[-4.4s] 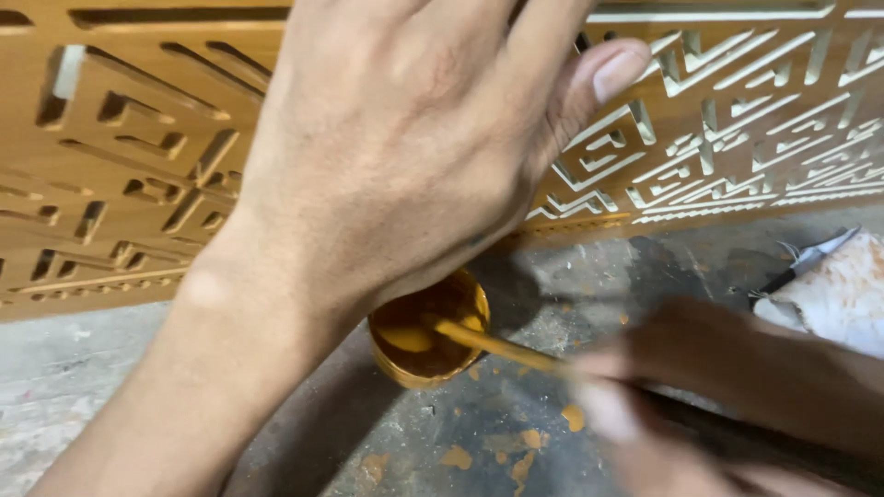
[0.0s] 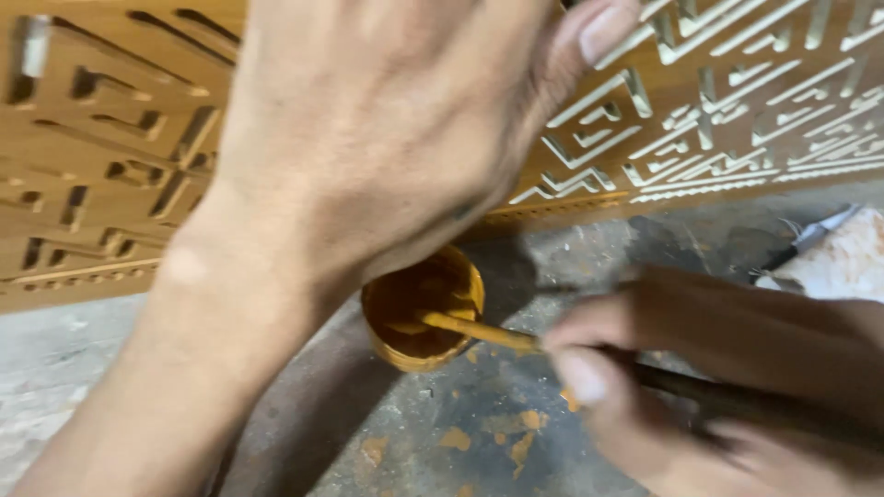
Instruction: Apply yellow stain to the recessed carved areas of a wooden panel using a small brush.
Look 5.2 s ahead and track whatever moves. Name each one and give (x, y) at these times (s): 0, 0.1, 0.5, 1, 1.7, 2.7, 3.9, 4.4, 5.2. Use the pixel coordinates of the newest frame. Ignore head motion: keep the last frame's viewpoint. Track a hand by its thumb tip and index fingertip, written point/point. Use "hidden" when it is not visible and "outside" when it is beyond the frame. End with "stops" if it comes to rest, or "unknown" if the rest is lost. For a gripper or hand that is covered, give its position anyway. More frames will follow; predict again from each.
thin paintbrush with yellow-stained tip: (635, 373) (611, 364) (659, 323) (761, 301) (665, 295) (632, 309) (623, 328) (630, 328) (695, 312)
right hand: (555, 344)/(566, 328) (517, 345)/(523, 324) (710, 330)/(695, 312) (843, 312)/(803, 297) (637, 295)/(640, 260) (597, 340)/(612, 335) (615, 366)/(611, 331) (665, 338)/(664, 336) (763, 296)/(737, 301)

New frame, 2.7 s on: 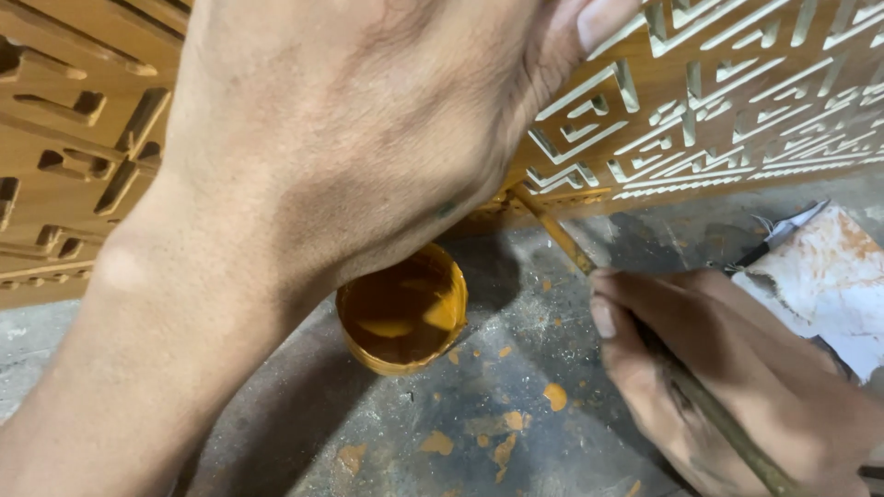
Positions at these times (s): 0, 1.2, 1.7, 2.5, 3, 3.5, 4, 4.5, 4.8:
thin paintbrush with yellow-stained tip: (628, 312) (615, 330) (623, 330) (680, 313) (724, 321) (651, 326) (614, 326) (598, 317) (619, 310)
left hand: (499, 61)/outside (489, 60)/(489, 10) (535, 58)/(503, 4) (561, 40)/outside (529, 51)/outside (505, 48)/outside (426, 26)/outside (332, 113)/(321, 81) (328, 115)/(317, 83)
right hand: (596, 344)/(608, 338) (607, 368)/(603, 333) (658, 340)/(656, 338) (746, 297)/(721, 303) (768, 357)/(744, 327) (641, 349)/(663, 315) (611, 328)/(618, 308) (594, 319)/(601, 293) (617, 325)/(620, 290)

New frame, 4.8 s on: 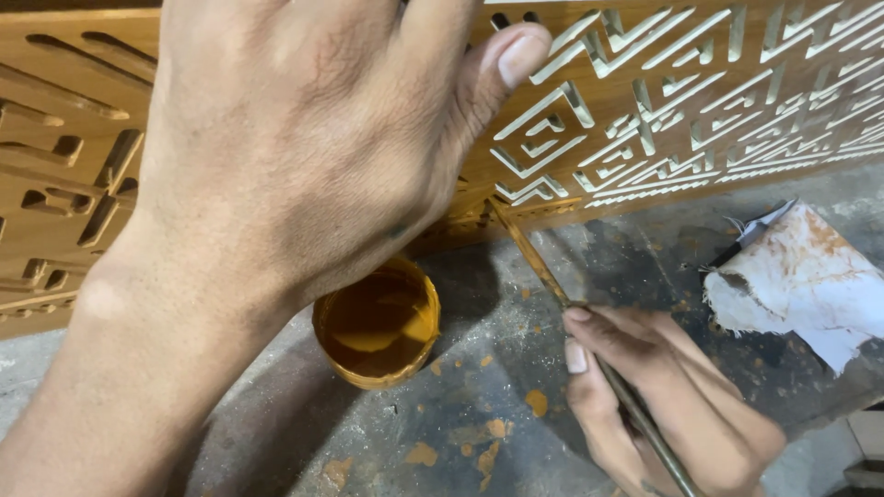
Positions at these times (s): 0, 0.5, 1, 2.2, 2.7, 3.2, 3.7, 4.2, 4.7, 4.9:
thin paintbrush with yellow-stained tip: (580, 324) (585, 325) (578, 324) (583, 332) (576, 327) (557, 332) (557, 340) (599, 340) (569, 304) (602, 309)
left hand: (304, 141)/(292, 111) (276, 167)/(264, 134) (228, 181)/(214, 146) (204, 159)/(190, 126) (250, 70)/outside (389, 103)/(360, 13) (362, 93)/(336, 26) (426, 99)/(392, 39) (438, 87)/outside (449, 84)/outside
right hand: (579, 339)/(580, 305) (581, 335)/(590, 297) (575, 338)/(587, 300) (583, 343)/(593, 308) (573, 340)/(585, 306) (553, 343)/(562, 306) (560, 376)/(568, 334) (623, 339)/(610, 325) (542, 311)/(530, 295) (617, 307)/(613, 302)

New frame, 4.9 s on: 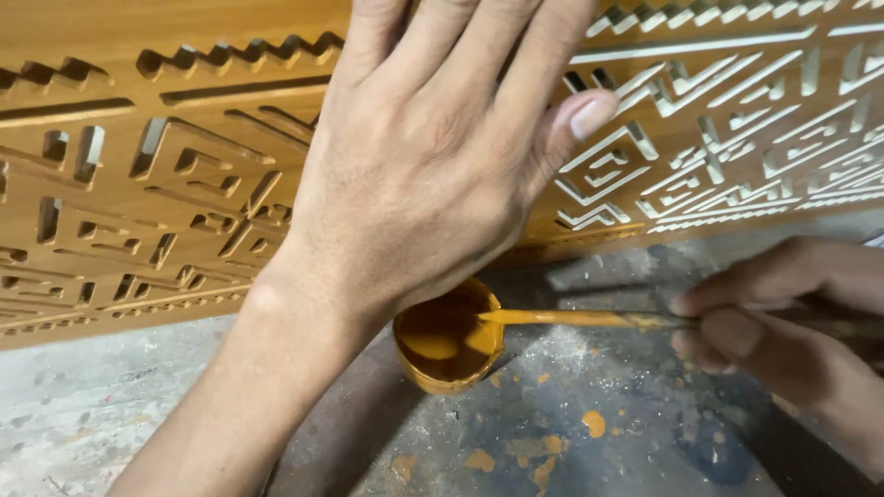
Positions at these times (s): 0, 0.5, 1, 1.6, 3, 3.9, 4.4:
thin paintbrush with yellow-stained tip: (688, 323) (759, 363) (718, 344) (669, 342) (662, 343) (599, 371) (683, 388)
left hand: (568, 116)/outside (551, 119)/outside (527, 141)/(523, 15) (531, 130)/(525, 37) (525, 117)/(522, 36) (544, 124)/outside (559, 121)/outside
right hand: (704, 321)/(700, 316) (807, 386)/(790, 357) (701, 341)/(711, 315) (663, 365)/(663, 322) (653, 342)/(663, 311) (544, 365)/(541, 341) (729, 399)/(707, 377)

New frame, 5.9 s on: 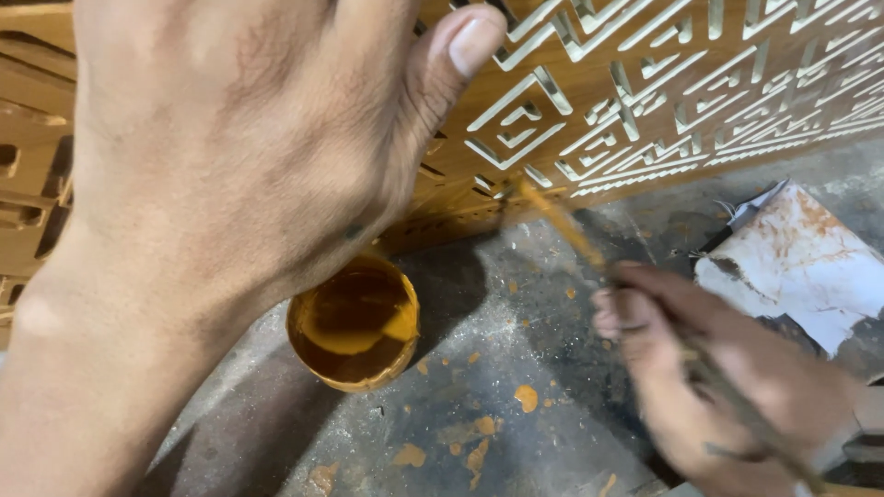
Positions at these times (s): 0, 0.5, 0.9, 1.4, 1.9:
thin paintbrush with yellow-stained tip: (649, 309) (615, 324) (627, 322) (590, 327) (576, 337)
right hand: (641, 300)/(631, 263) (592, 314)/(601, 292) (602, 310)/(614, 282) (579, 337)/(595, 319) (574, 354)/(592, 321)

